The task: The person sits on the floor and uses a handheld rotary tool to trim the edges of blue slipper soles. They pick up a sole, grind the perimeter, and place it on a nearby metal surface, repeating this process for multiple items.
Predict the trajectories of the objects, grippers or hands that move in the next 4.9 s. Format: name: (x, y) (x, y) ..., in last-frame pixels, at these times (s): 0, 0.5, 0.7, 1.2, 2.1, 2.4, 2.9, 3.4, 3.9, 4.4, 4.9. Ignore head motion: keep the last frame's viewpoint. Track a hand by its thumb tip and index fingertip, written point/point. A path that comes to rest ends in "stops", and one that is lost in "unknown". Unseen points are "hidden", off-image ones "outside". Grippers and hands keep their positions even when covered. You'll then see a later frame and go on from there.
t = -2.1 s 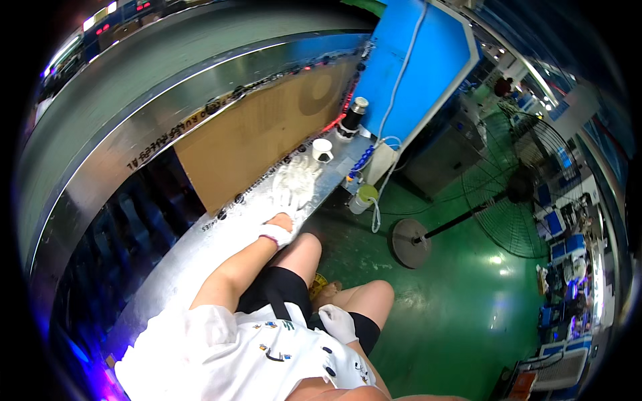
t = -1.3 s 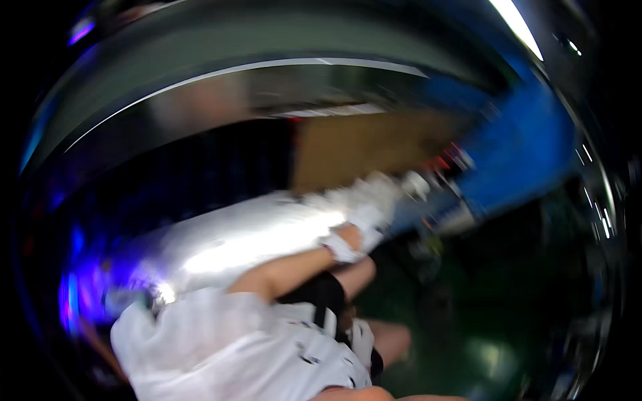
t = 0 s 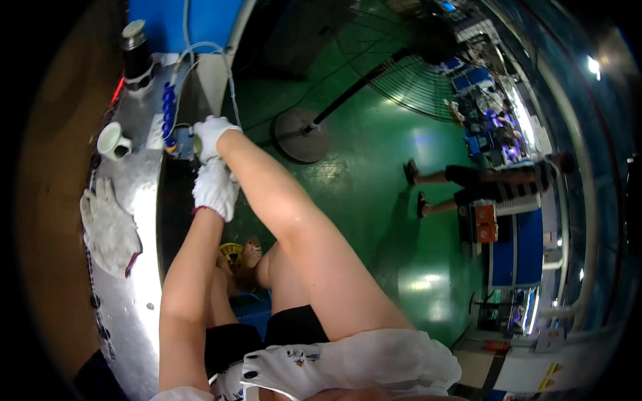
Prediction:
black brush tool with hose: hidden hidden (172, 220) (232, 191) (101, 239) (103, 248) (120, 228) (136, 202) (118, 200) (112, 222) (107, 238)
yellow-green container lid: (199, 144) (221, 118) (228, 113) (234, 119) (206, 137) (208, 139) (213, 142) stops
left hand: (226, 160)/(226, 164) (216, 149)/(224, 153) (221, 144)/(227, 148) (233, 169)/(244, 170) (114, 276)/(121, 252) (113, 274)/(117, 251) (129, 249)/(138, 230) (146, 269)/(123, 249) (143, 389)/(133, 383) unknown
right hand: (204, 159)/(200, 133) (210, 122)/(228, 114) (214, 118)/(232, 105) (223, 112)/(232, 109) (199, 147)/(216, 121) (190, 155)/(195, 141) (154, 264)/(144, 246) (141, 191)/(140, 190) (132, 212)/(123, 194) (123, 204)/(116, 208) (111, 218)/(104, 224)

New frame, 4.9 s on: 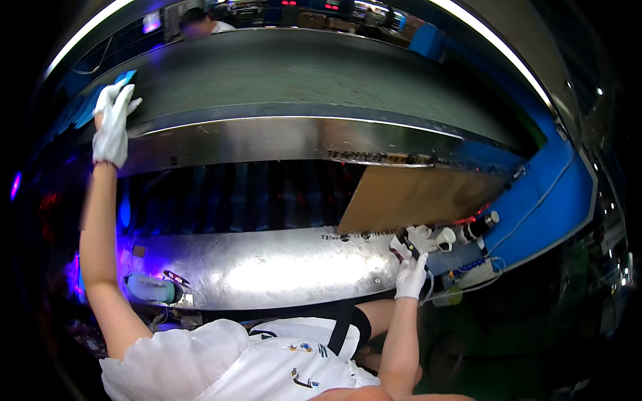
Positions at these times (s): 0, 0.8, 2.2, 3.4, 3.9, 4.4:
black brush tool with hose: (412, 250) (401, 277) (358, 261) (399, 287) (412, 283) (381, 292)
blue slipper sole: (118, 86) (360, 264) (354, 258) (365, 262) (380, 269) (386, 270)
left hand: (132, 89)/(132, 86) (334, 297)/(339, 291) (325, 288)/(324, 284) (342, 254)/(374, 271) (355, 258)/(387, 276) (347, 265)/(383, 276)
right hand: (427, 253)/(418, 247) (408, 278)/(408, 274) (353, 252)/(356, 254) (402, 286)/(405, 282) (407, 280)/(413, 278) (382, 285)/(390, 282)

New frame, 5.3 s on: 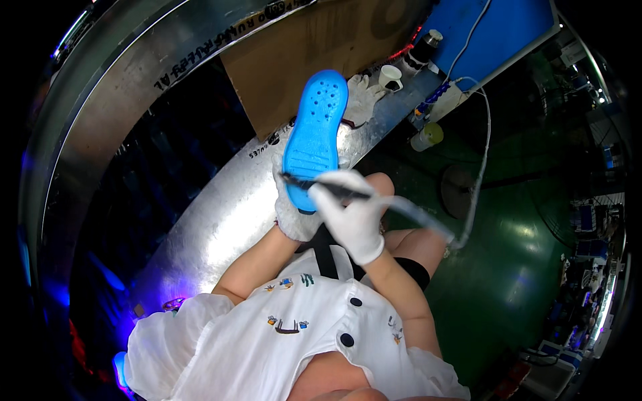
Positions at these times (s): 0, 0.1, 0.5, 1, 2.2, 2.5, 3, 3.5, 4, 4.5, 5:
black brush tool with hose: (326, 187) (342, 176) (321, 197) (311, 198) (323, 183) (314, 192) (308, 202) (312, 191) (307, 196) (331, 201) (342, 203)
blue slipper sole: (315, 138) (317, 134) (309, 135) (311, 135) (320, 131) (322, 132) (329, 142) (329, 151) (331, 156) (324, 163) (319, 156)
left hand: (274, 157)/(323, 148) (270, 155)/(322, 145) (267, 147)/(320, 142) (273, 147)/(322, 143) (269, 125)/(322, 125) (269, 124)/(324, 125) (294, 134)/(319, 132) (289, 125)/(319, 134) (290, 127)/(311, 140) (293, 130)/(306, 149) (286, 119)/(301, 141)
right hand: (321, 187)/(326, 179) (329, 182)/(337, 174) (318, 192)/(323, 184) (309, 193)/(315, 186) (309, 192)/(315, 180) (308, 197)/(311, 184) (309, 210)/(304, 197) (310, 203)/(310, 191) (304, 208)/(302, 194) (319, 215)/(316, 202) (340, 218)/(332, 207)

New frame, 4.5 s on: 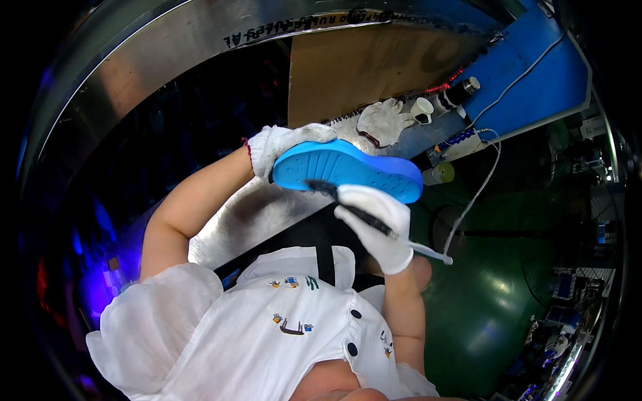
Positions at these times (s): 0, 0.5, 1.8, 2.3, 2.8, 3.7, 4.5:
black brush tool with hose: (351, 208) (362, 211) (337, 194) (320, 195) (350, 192) (353, 196) (325, 213)
blue slipper sole: hidden hidden hidden hidden (54, 150) (288, 180) (296, 176)
right hand: (335, 218)/(337, 205) (355, 226)/(353, 213) (331, 201)/(337, 184) (316, 200)/(320, 186) (349, 192)/(349, 182) (360, 195)/(359, 191) (307, 216)/(313, 203)

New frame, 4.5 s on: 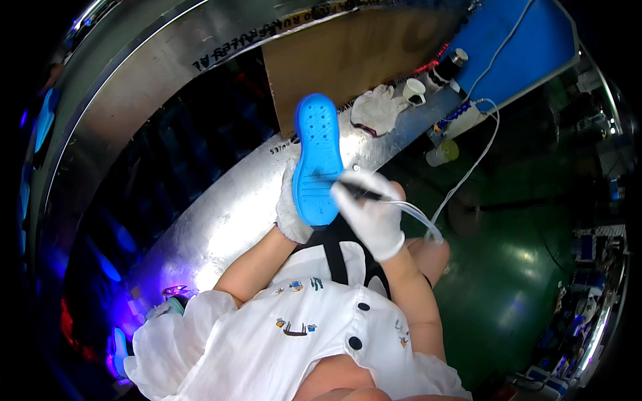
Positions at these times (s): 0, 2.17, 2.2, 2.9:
black brush tool with hose: (353, 188) (329, 235) (334, 237) (334, 228)
blue slipper sole: (318, 160) (337, 169) (337, 172) (342, 185)
left hand: (286, 161)/(325, 157) (310, 148)/(342, 160) (312, 149)/(343, 164) (336, 154)/(344, 160)
right hand: (336, 193)/(341, 181) (329, 245)/(326, 235) (332, 246)/(328, 236) (334, 236)/(330, 224)

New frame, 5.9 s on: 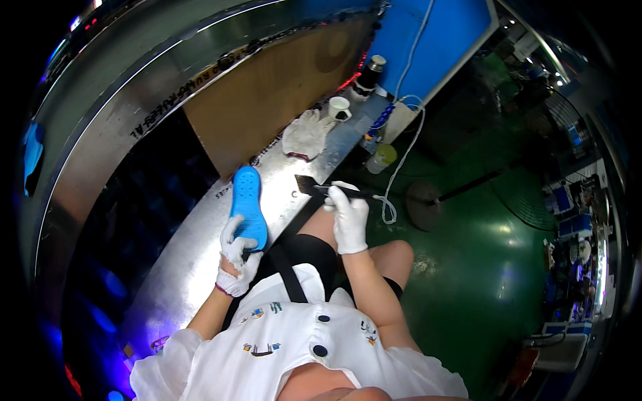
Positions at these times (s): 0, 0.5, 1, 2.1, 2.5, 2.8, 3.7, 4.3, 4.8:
black brush tool with hose: (333, 190) (308, 202) (273, 231) (305, 206) (299, 205) (292, 209) (325, 185) (325, 185) (311, 193)
blue slipper sole: (248, 209) (258, 204) (262, 195) (49, 128) stops
blue slipper sole: hidden hidden hidden hidden hidden hidden (51, 219) (252, 198) (270, 186)
left hand: (256, 250)/(249, 236) (226, 206)/(263, 195) (228, 197)/(263, 185) unknown
right hand: (332, 189)/(332, 183) (314, 198)/(312, 195) (278, 239)/(271, 229) (311, 208)/(308, 195) (303, 209)/(299, 197) (294, 214)/(293, 201) (317, 187)/(318, 181) (333, 183)/(331, 180) (316, 186)/(315, 184)

